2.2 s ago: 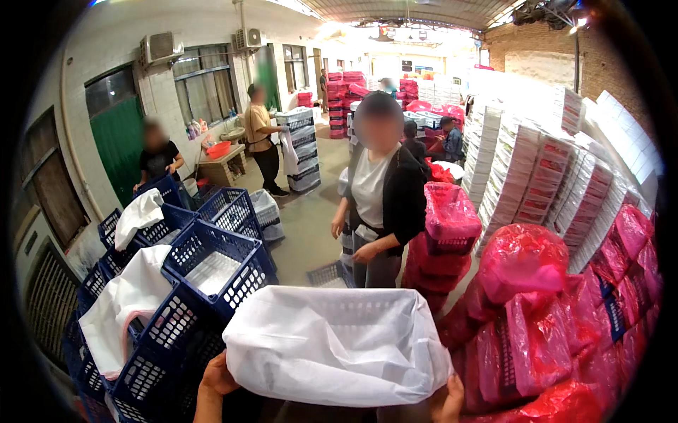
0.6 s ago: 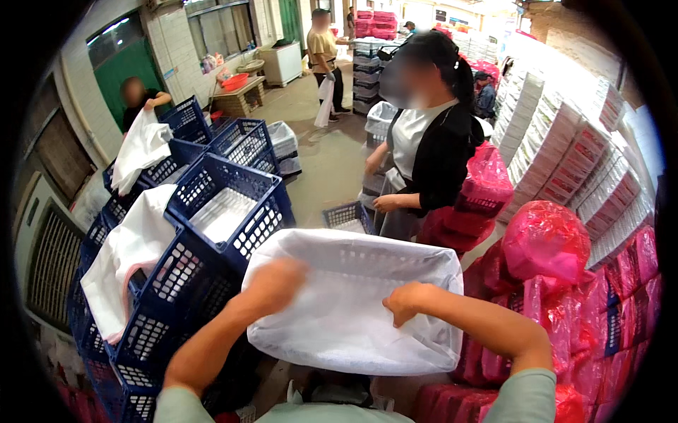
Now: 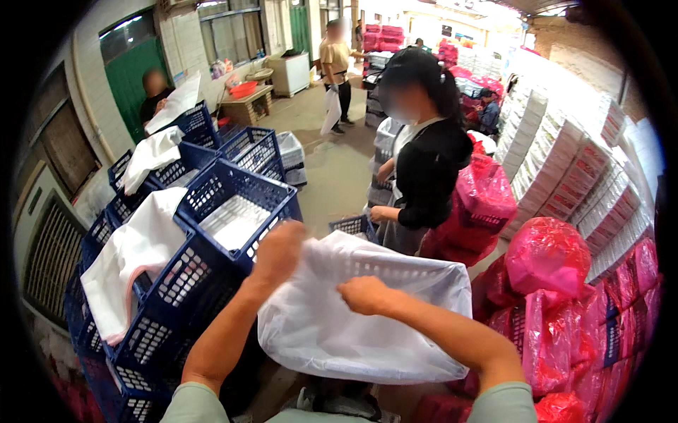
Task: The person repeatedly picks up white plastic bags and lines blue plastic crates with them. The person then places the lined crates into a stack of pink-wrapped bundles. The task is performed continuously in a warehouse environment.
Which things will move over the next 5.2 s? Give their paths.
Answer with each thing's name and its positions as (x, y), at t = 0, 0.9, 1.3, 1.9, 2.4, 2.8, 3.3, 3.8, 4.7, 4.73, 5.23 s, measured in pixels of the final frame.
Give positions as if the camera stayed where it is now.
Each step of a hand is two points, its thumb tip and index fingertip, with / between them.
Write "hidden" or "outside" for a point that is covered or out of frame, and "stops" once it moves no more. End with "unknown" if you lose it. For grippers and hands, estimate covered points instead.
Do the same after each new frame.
blue plastic crate: (366, 312) (363, 309) (361, 316) (364, 320) (368, 320) (353, 315) (371, 318) (414, 345) outside outside outside
white liner bag: (360, 312) (351, 303) (341, 312) (358, 318) (359, 318) (352, 315) (373, 318) (411, 352) outside outside outside
left hand: (307, 244)/(305, 242) (304, 237)/(308, 242) (290, 285)/(298, 283) (268, 339)/(283, 331) (285, 342)/(286, 339) (258, 297)/(260, 287) (289, 313)/(281, 295) (295, 318)/(301, 286) (347, 349)/(352, 337) (348, 348)/(352, 336) (348, 363)/(349, 353)
right hand: (352, 301)/(349, 299) (342, 228)/(344, 230) (320, 258)/(327, 253) (326, 366)/(327, 361) (357, 337)/(357, 329) (386, 329)/(379, 317) (446, 344)/(461, 316) outside outside outside outside

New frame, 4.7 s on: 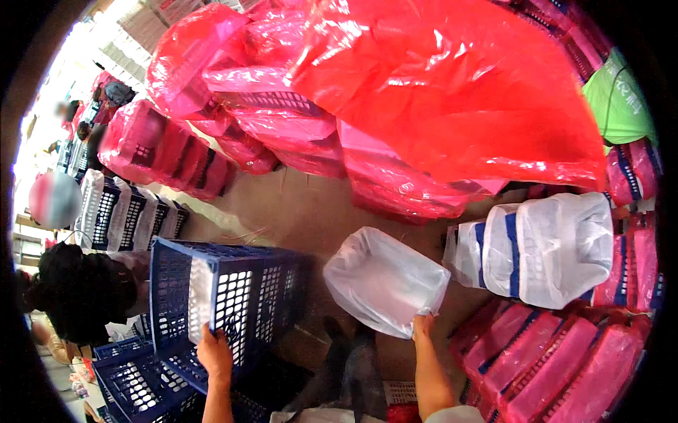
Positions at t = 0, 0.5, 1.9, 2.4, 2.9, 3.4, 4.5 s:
blue plastic crate: (386, 282) (365, 252) hidden hidden hidden hidden hidden
white liner bag: (386, 282) (363, 250) hidden hidden hidden hidden hidden
left hand: (220, 331)/(207, 323) (236, 334)/(228, 329) outside outside unknown
right hand: (418, 315)/(423, 308) (375, 260)/(389, 245) (188, 234)/(192, 206) outside unknown

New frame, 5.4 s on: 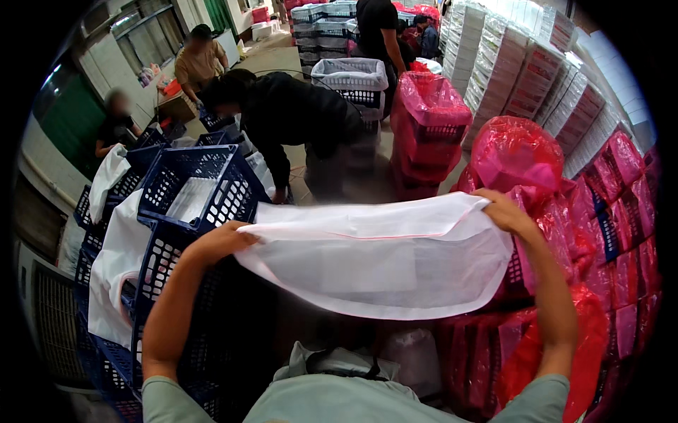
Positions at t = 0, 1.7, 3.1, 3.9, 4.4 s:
white liner bag: (376, 257) (368, 247) (362, 266) (363, 255) (367, 259)
left hand: (251, 242)/(258, 243) (285, 245)/(289, 248) (294, 310)/(298, 306) (343, 258)/(335, 249) (349, 289)/(342, 280)
right hand: (476, 208)/(464, 201) (439, 222)/(429, 235) (437, 291)/(432, 293) (377, 253)/(383, 245) (388, 275)/(392, 269)

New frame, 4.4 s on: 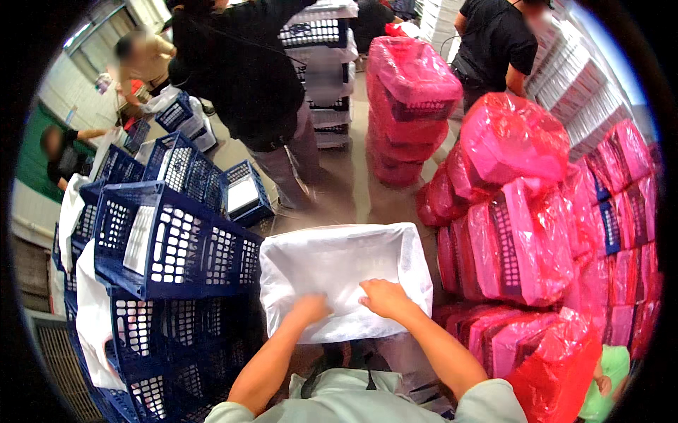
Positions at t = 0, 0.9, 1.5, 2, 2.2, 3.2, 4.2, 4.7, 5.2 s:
blue plastic crate: (344, 283) (402, 400) (418, 365) (416, 367) (416, 364) hidden hidden (412, 367) (412, 367)
white liner bag: (344, 281) (404, 401) (418, 364) (416, 366) (416, 363) hidden hidden (412, 364) (412, 364)
white liner bag: hidden hidden hidden hidden hidden (95, 331) (59, 358) (151, 281) (352, 286)
left hand: (329, 311)/(320, 298) (363, 387)/(371, 370) (397, 354)/(400, 343) (405, 353)/(407, 344) (405, 350)/(404, 339) (113, 341)/(109, 338) unknown
right hand: (371, 296)/(375, 287) outside (414, 407)/(419, 405) (408, 412)/(416, 410) (411, 406)/(418, 408) (171, 365)/(168, 355) unknown

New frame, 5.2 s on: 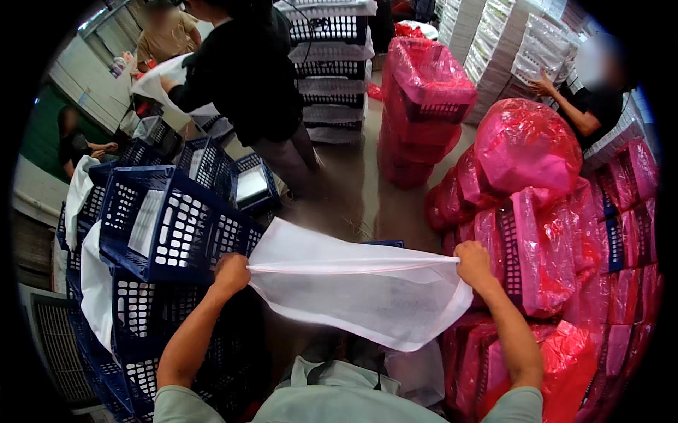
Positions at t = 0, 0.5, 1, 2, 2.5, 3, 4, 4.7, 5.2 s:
white liner bag: (355, 283) (347, 288) (355, 285) (352, 271) (353, 282) (351, 288) (340, 290) (352, 282) (351, 278)
left hand: (246, 271)/(247, 269) (322, 280)/(321, 282) (296, 279)/(299, 273) (280, 284)/(285, 288) (280, 305)/(287, 300) (286, 321)/(288, 319) (282, 264)/(283, 265) (335, 292)/(324, 287) (304, 273)/(288, 260)
right hand: (459, 260)/(457, 258) (351, 268)/(349, 269) (409, 265)/(407, 257) (413, 261)/(432, 256) (433, 292)/(429, 287) (423, 310)/(412, 308) (412, 246)/(411, 247) (381, 295)/(385, 291) (404, 283)/(417, 273)

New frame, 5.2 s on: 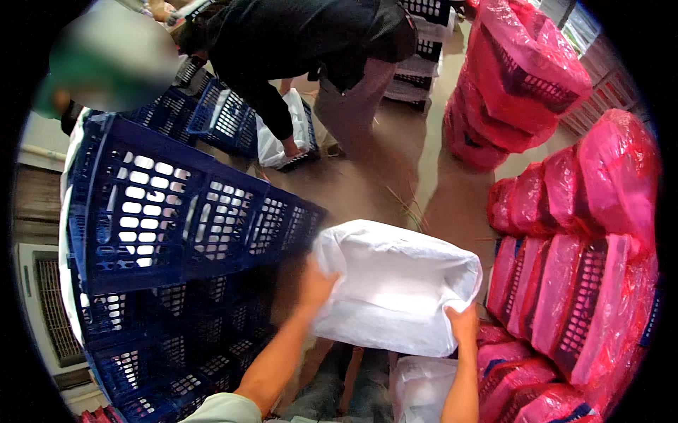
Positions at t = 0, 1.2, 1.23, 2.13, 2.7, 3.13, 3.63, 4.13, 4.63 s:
blue plastic crate: (394, 288) (428, 411) (429, 409) (409, 404) hidden hidden hidden hidden hidden
white liner bag: (394, 288) (428, 410) (428, 408) (412, 395) hidden hidden hidden hidden hidden
white liner bag: hidden hidden hidden (72, 268) (77, 265) (77, 271) (49, 283) (55, 301) (44, 300)
left hand: (333, 269)/(314, 247) (416, 401)/(417, 391) (419, 401)/(418, 388) (361, 414)/(367, 400) (92, 294)/(89, 286) (71, 284)/(73, 280) (40, 300)/(40, 293) (38, 299)/(37, 290) unknown
right hand: (457, 305)/(475, 296) outside outside (403, 416)/(407, 413) (319, 345)/(325, 344) (127, 339)/(131, 327) (47, 286)/(45, 275) unknown

